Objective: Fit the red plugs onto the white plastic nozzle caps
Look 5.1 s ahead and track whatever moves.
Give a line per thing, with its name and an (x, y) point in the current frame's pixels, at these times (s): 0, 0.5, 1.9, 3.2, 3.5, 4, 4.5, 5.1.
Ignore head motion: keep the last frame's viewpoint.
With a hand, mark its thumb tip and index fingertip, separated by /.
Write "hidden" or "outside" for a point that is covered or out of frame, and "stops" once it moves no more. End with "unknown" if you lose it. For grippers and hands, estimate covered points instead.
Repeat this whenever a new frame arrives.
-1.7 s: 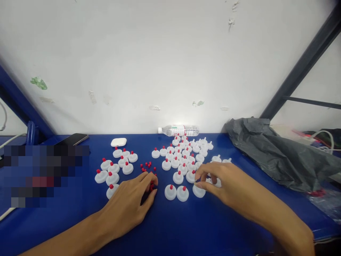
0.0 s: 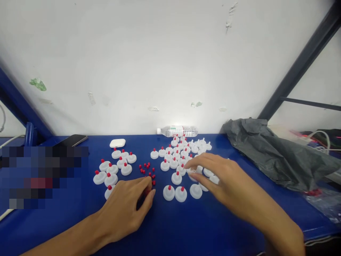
white nozzle cap: (194, 171) (190, 175) (192, 180) stops
white nozzle cap: hidden hidden (190, 168) hidden (202, 155) (192, 167) (189, 169) (189, 169)
white nozzle cap: (169, 193) (169, 193) (169, 193) (169, 193) (169, 193) (169, 193) (169, 193) (165, 186)
small red plug: (169, 188) (169, 188) (169, 188) (169, 188) (169, 188) (169, 188) (169, 188) (161, 186)
left hand: (152, 188)/(145, 199) (151, 186)/(152, 187) (150, 187)/(154, 182) (143, 181)/(132, 206) (153, 189)/(143, 201) (153, 189)/(152, 190) (153, 189)/(153, 189) (153, 195)/(149, 199)
right hand: (195, 171)/(188, 168) (191, 172)/(188, 173) (189, 169)/(186, 168) (180, 180)/(160, 170) (201, 157)/(195, 149) (195, 164)/(193, 167) (188, 167)/(184, 166) (165, 189)/(160, 188)

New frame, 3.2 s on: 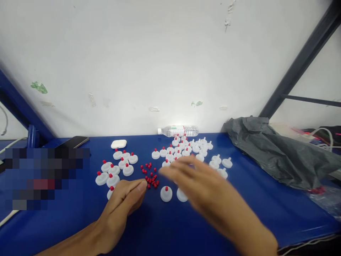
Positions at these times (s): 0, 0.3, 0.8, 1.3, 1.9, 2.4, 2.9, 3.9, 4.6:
white nozzle cap: hidden (203, 154) (193, 166) (191, 169) stops
white nozzle cap: (166, 193) (166, 193) (166, 193) (166, 193) (167, 186) (161, 190) (159, 188) (228, 141) (238, 150)
small red plug: (166, 188) (166, 188) (166, 188) (166, 188) (163, 186) (150, 192) hidden hidden hidden
left hand: (145, 181)/(135, 206) (155, 189)/(146, 201) (155, 189)/(154, 190) (155, 189)/(155, 189) (155, 195)/(151, 199) (155, 193)/(156, 202) (149, 191)/(145, 209) (148, 184)/(137, 205) (156, 198)/(153, 203)
right hand: (182, 180)/(162, 170) (202, 157)/(196, 148) (196, 163)/(194, 166) (189, 167)/(185, 166) (167, 188)/(162, 188) (159, 202)/(153, 189) (173, 217)/(166, 176) (227, 144)/(222, 130) (235, 152)/(235, 147)

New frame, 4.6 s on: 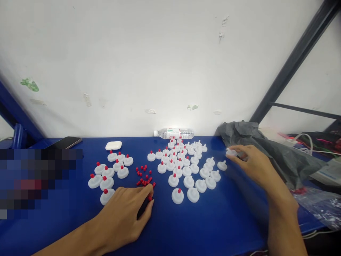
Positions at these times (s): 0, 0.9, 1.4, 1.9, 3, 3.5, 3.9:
white nozzle cap: (231, 154) (224, 157) (221, 158) stops
white nozzle cap: (177, 196) (177, 196) (171, 192) (160, 202) (213, 142) (211, 153) hidden
left hand: (151, 201)/(148, 206) (149, 195)/(153, 191) (150, 197)/(154, 193) (150, 203)/(156, 206) (156, 189)/(153, 198) (156, 189)/(157, 193) (155, 190)/(158, 188)
right hand: (228, 155)/(228, 151) (219, 165)/(213, 156) (175, 193)/(172, 192) (155, 215)/(153, 197) (213, 138)/(212, 140) (210, 148)/(212, 153) (193, 157)/(191, 155)

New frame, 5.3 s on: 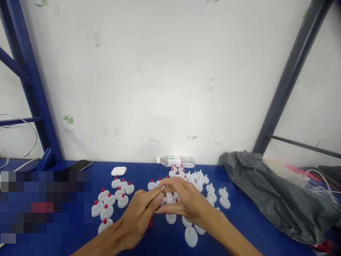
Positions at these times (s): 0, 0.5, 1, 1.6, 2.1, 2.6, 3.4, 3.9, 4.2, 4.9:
white nozzle cap: (169, 198) (195, 172) (186, 192) (185, 195) stops
white nozzle cap: hidden hidden hidden (181, 187) (168, 202) (194, 164) hidden hidden hidden hidden
white nozzle cap: hidden hidden hidden hidden hidden hidden hidden hidden (187, 172) (164, 192)
left hand: (161, 197)/(156, 215) (150, 196)/(150, 201) (155, 208)/(153, 213) (153, 196)/(153, 203) (160, 200)/(158, 201) (153, 190)/(144, 206) (155, 204)/(154, 209) (154, 201)/(155, 206) (154, 193)/(155, 198) (157, 195)/(152, 211)
right hand: (157, 214)/(158, 189) (191, 170)/(190, 170) (185, 188)/(188, 193) (182, 180)/(182, 182) (167, 204)/(159, 197) (190, 170)/(187, 167) (184, 179)/(183, 185) (183, 178)/(179, 173) (183, 175)/(180, 169) (172, 196)/(164, 192)

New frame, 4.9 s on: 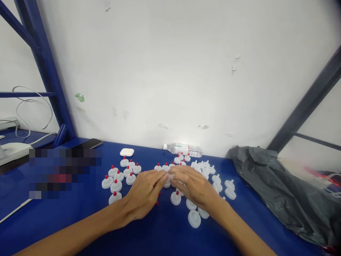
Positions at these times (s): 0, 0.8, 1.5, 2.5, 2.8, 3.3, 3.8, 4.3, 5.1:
white nozzle cap: hidden hidden hidden (172, 180) (178, 168) hidden hidden hidden hidden
left hand: (165, 176)/(158, 190) (163, 183)/(162, 188) (161, 186)/(161, 190) (164, 179)/(163, 181) (161, 173)/(155, 188) (165, 195)/(161, 199) (166, 194)/(164, 198) (164, 188)/(163, 192) (166, 191)/(163, 194)
right hand: (179, 180)/(172, 174) (191, 163)/(184, 163) (190, 160)/(187, 163) (170, 182)/(160, 173) (181, 168)/(175, 162) (199, 156)/(196, 158) (198, 160)/(194, 159) (198, 160)/(194, 160) (185, 167)/(179, 163)

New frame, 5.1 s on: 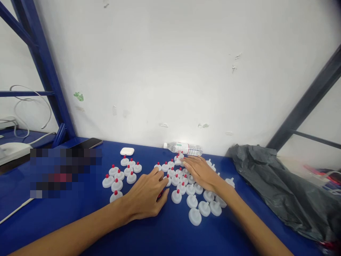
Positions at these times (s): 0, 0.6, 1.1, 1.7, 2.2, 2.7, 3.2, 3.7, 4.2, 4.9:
white nozzle cap: hidden (182, 162) (172, 176) (207, 157) hidden hidden hidden hidden hidden hidden
white nozzle cap: hidden hidden hidden hidden hidden (187, 164) (175, 178) (171, 175) (205, 150) (197, 168)
small red plug: hidden hidden hidden hidden hidden (190, 161) (168, 183) hidden hidden hidden
left hand: (167, 190)/(164, 193) (165, 179)/(165, 179) (164, 173)/(159, 185) (166, 193)/(165, 197) (165, 193)/(164, 195) (165, 182)/(164, 188) (171, 185)/(166, 189) (168, 174)/(163, 189) (165, 181)/(158, 190) (163, 193)/(165, 194)
right hand: (186, 165)/(179, 162) (183, 166)/(179, 161) (173, 180)/(167, 177) (208, 154)/(205, 158) (195, 158)/(193, 160) (187, 165)/(186, 165) (172, 184)/(170, 177) (170, 179)/(165, 173) (203, 150)/(204, 148) (194, 169)/(194, 172)

